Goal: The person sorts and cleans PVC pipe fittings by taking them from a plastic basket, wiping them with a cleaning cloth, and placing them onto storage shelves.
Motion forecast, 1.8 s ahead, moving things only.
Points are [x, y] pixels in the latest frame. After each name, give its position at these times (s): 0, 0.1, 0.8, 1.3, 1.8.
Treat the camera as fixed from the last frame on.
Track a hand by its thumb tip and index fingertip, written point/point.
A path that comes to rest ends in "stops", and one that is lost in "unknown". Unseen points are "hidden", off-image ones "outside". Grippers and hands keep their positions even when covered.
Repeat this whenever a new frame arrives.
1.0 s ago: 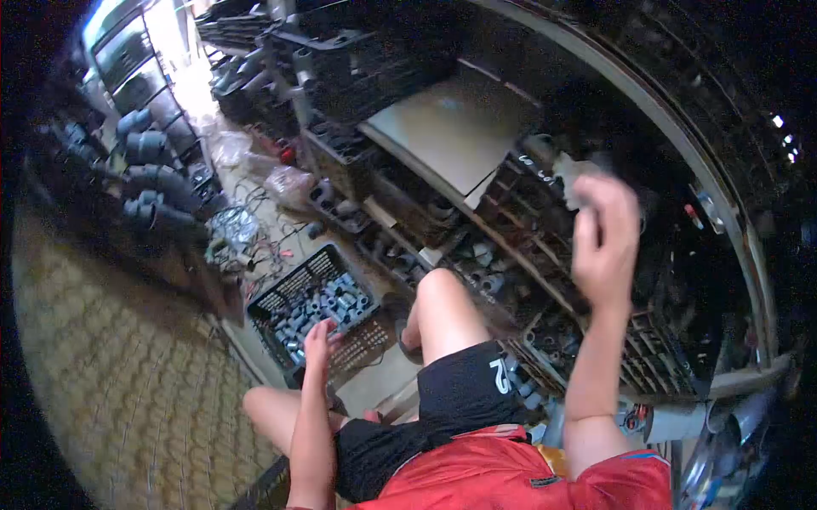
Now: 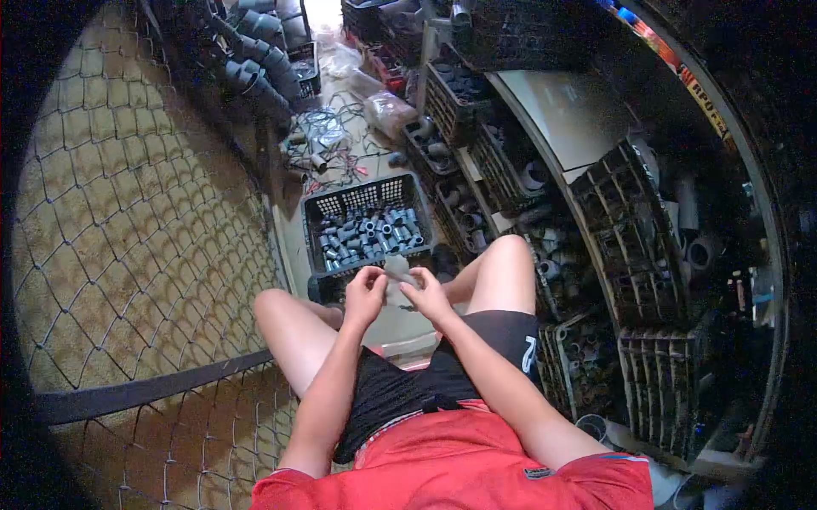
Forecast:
left hand: [387, 277]/[385, 273] [383, 270]/[381, 269] [365, 266]/[369, 269] [390, 289]/[381, 286] [382, 275]/[376, 276]
right hand: [401, 284]/[409, 271] [399, 280]/[405, 271] [412, 268]/[403, 271] [411, 274]/[406, 276] [417, 266]/[407, 270]

